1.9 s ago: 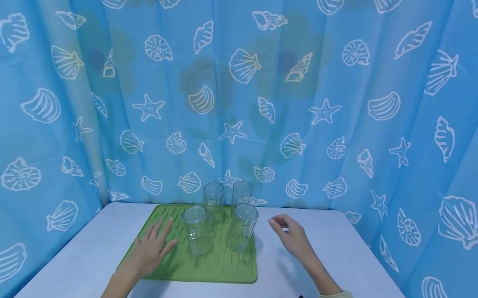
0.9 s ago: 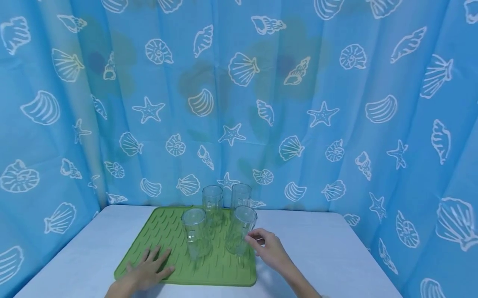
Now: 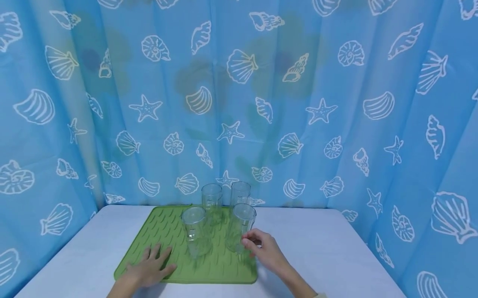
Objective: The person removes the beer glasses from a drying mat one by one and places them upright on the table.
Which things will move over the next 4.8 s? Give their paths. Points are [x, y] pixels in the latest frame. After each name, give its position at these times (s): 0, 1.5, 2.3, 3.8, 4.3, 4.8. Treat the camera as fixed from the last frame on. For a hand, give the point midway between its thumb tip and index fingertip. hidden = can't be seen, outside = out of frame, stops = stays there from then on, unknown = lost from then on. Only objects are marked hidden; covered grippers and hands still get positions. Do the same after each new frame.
clear glass beer mug: [240, 228] [244, 227] [247, 207] [249, 200] stops
left hand: [180, 252] [182, 250] [183, 249] [181, 252] [175, 225] [202, 195]
right hand: [245, 234] [248, 234] [253, 215] [259, 206] [260, 204] [262, 202]

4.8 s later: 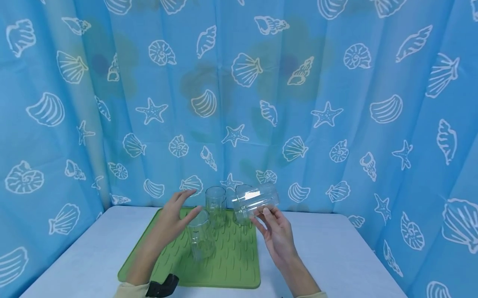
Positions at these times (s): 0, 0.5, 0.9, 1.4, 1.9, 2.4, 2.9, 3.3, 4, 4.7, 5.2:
clear glass beer mug: [255, 201] [257, 198] [255, 197] [254, 197] [250, 198] [247, 198] [242, 206] [243, 209] [245, 214] [250, 209] [254, 210]
left hand: [205, 197] [232, 193] [237, 193] [238, 192] [236, 190] [234, 188] [238, 191] [242, 194] [245, 197] [241, 198] [217, 207]
right hand: [265, 205] [268, 203] [265, 204] [263, 205] [261, 206] [272, 203] [261, 210] [252, 221] [250, 228] [255, 223] [259, 222]

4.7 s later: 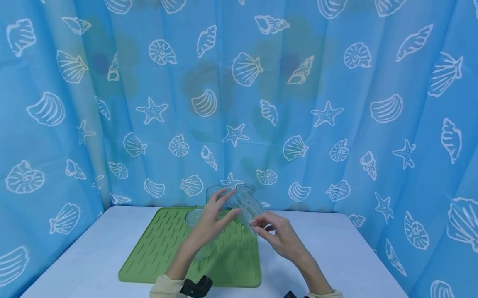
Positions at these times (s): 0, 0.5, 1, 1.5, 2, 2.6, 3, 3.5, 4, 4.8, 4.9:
clear glass beer mug: [250, 209] [255, 210] [258, 210] [264, 210] [268, 214] [269, 221] [270, 221] [272, 219] [271, 213] [271, 207] [272, 207]
left hand: [241, 198] [217, 206] [190, 220] [185, 241] [185, 254] stops
right hand: [256, 223] [259, 221] [262, 219] [266, 218] [270, 221] [272, 225] [273, 227] [274, 228] [274, 223] [274, 214] [274, 214]

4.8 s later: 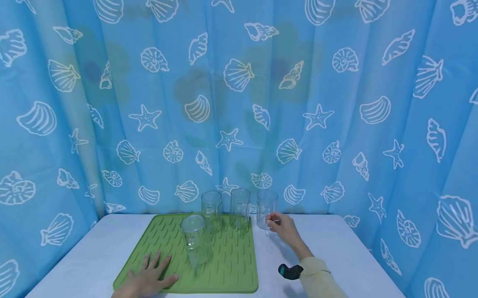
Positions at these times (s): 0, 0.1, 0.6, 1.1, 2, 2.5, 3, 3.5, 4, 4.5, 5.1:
clear glass beer mug: [196, 239] [196, 239] [196, 239] [196, 239] [196, 239] [196, 239] [196, 239] [197, 239] [202, 238] [216, 230] [234, 217]
right hand: [269, 217] [269, 217] [272, 217] [254, 220] [208, 245] [199, 251] [196, 254] [196, 254] [201, 252] [216, 243] [233, 227]

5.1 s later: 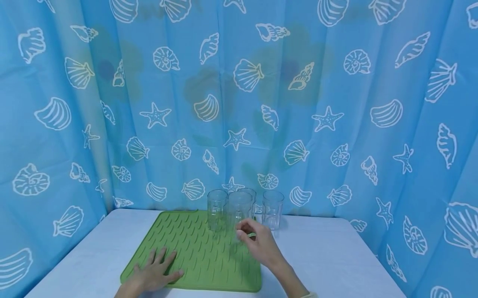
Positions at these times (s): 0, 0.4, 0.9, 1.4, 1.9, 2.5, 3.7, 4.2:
clear glass beer mug: [240, 217] [245, 211] [249, 206] [251, 203] stops
right hand: [239, 226] [245, 222] [252, 215] [258, 209] stops

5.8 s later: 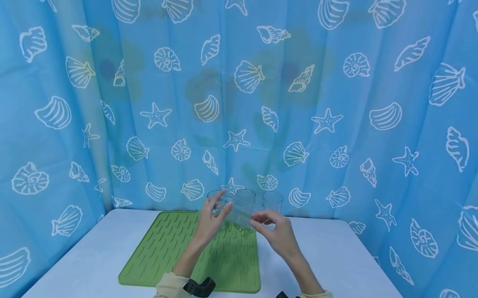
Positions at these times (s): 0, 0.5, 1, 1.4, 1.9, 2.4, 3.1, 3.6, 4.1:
clear glass beer mug: [240, 210] [240, 213] [240, 216] [242, 215] [245, 216] [257, 216] [273, 215] [282, 209] [292, 209]
left hand: [234, 194] [239, 197] [240, 200] [240, 199] [232, 203] [211, 221] [191, 246] [187, 256] [187, 257]
right hand: [253, 217] [246, 224] [246, 228] [247, 227] [251, 226] [261, 224] [278, 221] [288, 215] [295, 214]

